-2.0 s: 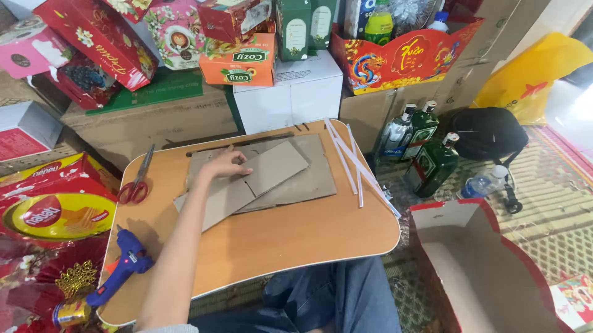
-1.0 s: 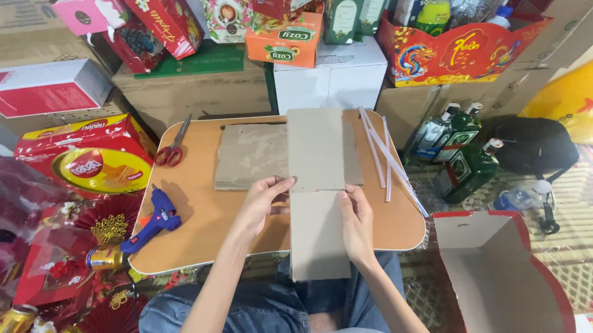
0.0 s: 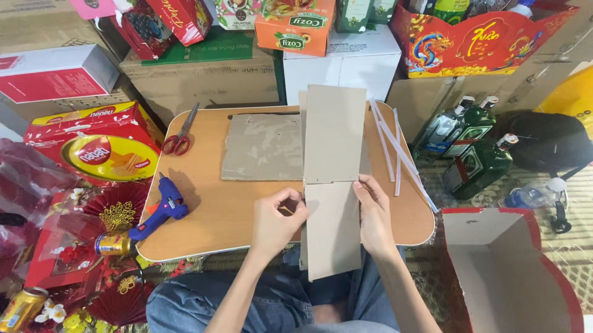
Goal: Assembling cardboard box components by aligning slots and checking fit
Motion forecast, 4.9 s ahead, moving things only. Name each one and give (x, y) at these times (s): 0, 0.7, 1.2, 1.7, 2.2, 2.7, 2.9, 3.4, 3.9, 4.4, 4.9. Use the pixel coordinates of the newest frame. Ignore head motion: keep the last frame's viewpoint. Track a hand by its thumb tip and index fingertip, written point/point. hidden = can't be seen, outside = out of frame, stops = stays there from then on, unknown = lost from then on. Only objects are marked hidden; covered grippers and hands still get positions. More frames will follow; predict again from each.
slotted cardboard strip: (333, 182) (327, 188) (330, 188) (407, 173) (369, 180) (356, 185) (355, 189) (344, 189) (332, 186) (355, 187) (337, 189)
slotted cardboard strip: (303, 176) (292, 163) (306, 170) (259, 153) (275, 152) stops
left hand: (302, 206)/(304, 206) (317, 213)/(312, 215) (318, 205)/(305, 218) (262, 161)/(254, 152) (279, 151)/(276, 149) (333, 190)/(331, 199) (320, 193)/(329, 196) (316, 202)/(323, 211) (312, 203)/(316, 211) (322, 200)/(325, 205) (315, 203)/(318, 210)
right hand: (359, 182)/(353, 179) (337, 204)/(347, 175) (347, 197)/(339, 193) (426, 186)/(424, 177) (388, 193)/(387, 181) (370, 200)/(366, 198) (368, 205)/(364, 210) (359, 219)/(359, 214) (349, 226)/(349, 215) (363, 216)/(362, 212) (354, 227)/(356, 219)

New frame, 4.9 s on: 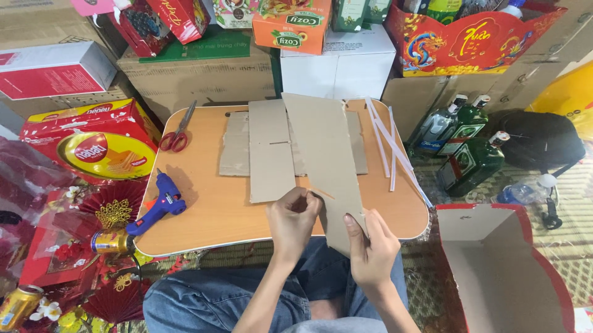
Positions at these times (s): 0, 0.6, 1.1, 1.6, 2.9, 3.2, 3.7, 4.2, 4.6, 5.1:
slotted cardboard strip: (333, 183) (360, 185) (359, 187) (357, 185) (365, 183) (360, 192) (354, 191) (350, 189) (358, 188) (369, 186)
left hand: (311, 196)/(314, 203) (295, 196)/(301, 193) (246, 211)/(262, 222) (320, 205)/(326, 209) (324, 202)/(327, 200) (181, 212)/(201, 225) (323, 194)/(322, 196) (310, 188)/(316, 188) (320, 193)/(323, 191) (321, 190)/(327, 186)
right hand: (349, 219)/(352, 212) (376, 204)/(368, 192) (376, 207)/(365, 200) (372, 216)/(369, 212) (380, 210)/(373, 201) (381, 210)/(375, 190) (375, 217)/(368, 198) (368, 221)/(368, 220) (375, 219)/(372, 218) (384, 218)/(379, 213)

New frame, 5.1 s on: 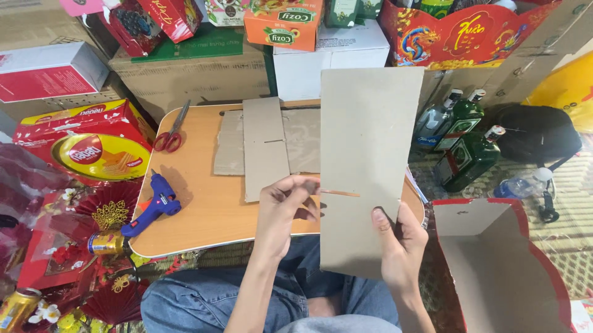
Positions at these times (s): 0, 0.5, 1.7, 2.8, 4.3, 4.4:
slotted cardboard strip: (362, 183) (347, 185) (342, 207) (343, 205) (311, 194) (313, 192)
left hand: (314, 187)/(320, 183) (313, 199)/(314, 199) (291, 198)/(292, 212) (287, 186)/(294, 184) (300, 185)/(299, 204) (310, 190)/(304, 202)
right hand: (378, 215)/(372, 210) (369, 219)/(371, 224) (362, 211)/(355, 203) (368, 219)/(359, 211) (333, 196)/(340, 202) (335, 194)/(340, 200)

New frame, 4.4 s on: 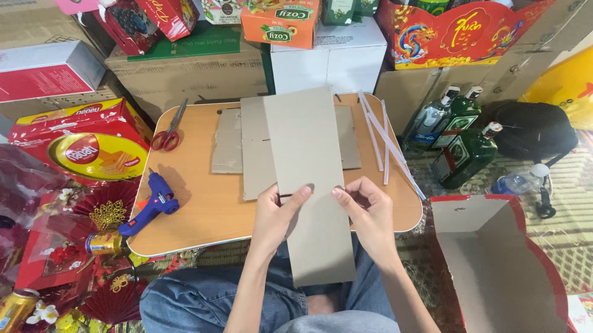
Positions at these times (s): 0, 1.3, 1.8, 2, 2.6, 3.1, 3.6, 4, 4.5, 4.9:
slotted cardboard strip: (311, 190) (298, 188) (301, 192) (305, 194) (293, 192) (276, 174) (277, 181) (302, 144) (273, 132) (260, 139)
left hand: (308, 188)/(303, 200) (288, 191)/(294, 189) (287, 191)/(291, 200) (289, 191)/(293, 201) (275, 188)/(284, 196) (261, 171)/(270, 169) (252, 171)/(262, 172) (294, 188)/(302, 185) (277, 188)/(297, 186) (277, 188)/(278, 216)
right hand: (333, 191)/(339, 197) (325, 189)/(327, 187) (336, 188)/(333, 193) (346, 188)/(327, 186) (493, 188)/(474, 178) (338, 238)/(341, 254) (348, 228)/(360, 250) (347, 221)/(351, 245) (329, 246)/(339, 238) (342, 228)/(349, 229)

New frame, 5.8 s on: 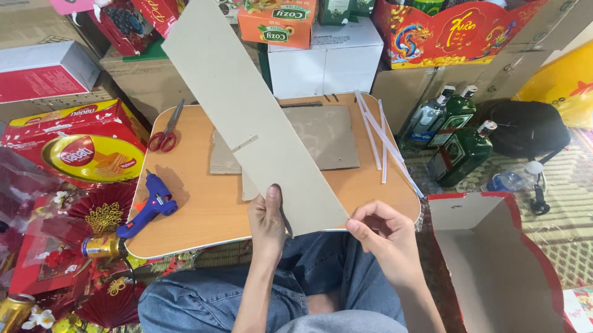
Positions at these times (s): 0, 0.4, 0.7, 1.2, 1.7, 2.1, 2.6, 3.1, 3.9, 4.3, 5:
slotted cardboard strip: (258, 136) (281, 138) (330, 144) (284, 130) (296, 133) (290, 146) (323, 156) (331, 164) (243, 142) (263, 144) (267, 149)
left hand: (272, 189)/(281, 211) (279, 194)/(277, 219) (296, 197)/(283, 222) (278, 185)/(275, 213) (286, 188)/(281, 216) (282, 187)/(300, 198) (298, 191)/(298, 220) (304, 195)/(317, 202) (259, 197)/(284, 213) (271, 198)/(294, 218) (271, 197)/(295, 216)
right hand: (350, 224)/(354, 224) (342, 244)/(343, 248) (335, 265)/(334, 268) (338, 235)/(342, 229) (345, 228)/(345, 233) (359, 219)/(357, 228) (420, 253)/(428, 255) (336, 243)/(334, 212) (324, 245)/(337, 240) (325, 269)/(339, 260) (331, 248)/(346, 232)

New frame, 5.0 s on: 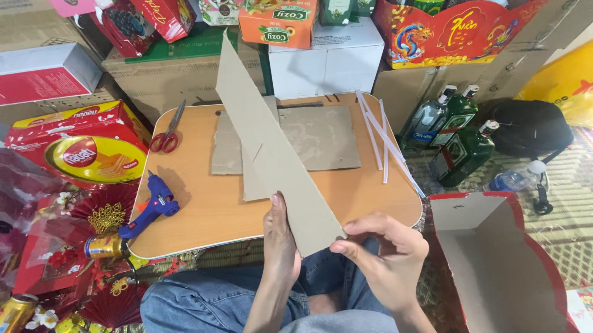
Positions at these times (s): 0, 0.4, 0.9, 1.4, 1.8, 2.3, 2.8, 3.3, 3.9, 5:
slotted cardboard strip: (269, 150) (260, 144) (277, 147) (273, 154) (297, 151) (302, 156) (285, 141) (295, 147) (302, 150) (298, 153)
left hand: (273, 198)/(296, 217) (269, 198)/(290, 218) (278, 198)/(301, 214) (275, 197)/(296, 204) (278, 193)/(284, 229) (286, 194)/(302, 203) (285, 202)/(297, 222) (288, 207)/(282, 236) (294, 210)/(286, 240) (288, 208)/(284, 235)
right hand: (333, 249)/(348, 233) (337, 243)/(353, 233) (345, 247)/(367, 242) (357, 228)/(370, 226) (439, 211)/(427, 232) (375, 252)/(370, 242) (349, 245)/(365, 263) (350, 251)/(349, 269) (348, 248)/(347, 252) (349, 247)/(348, 254)

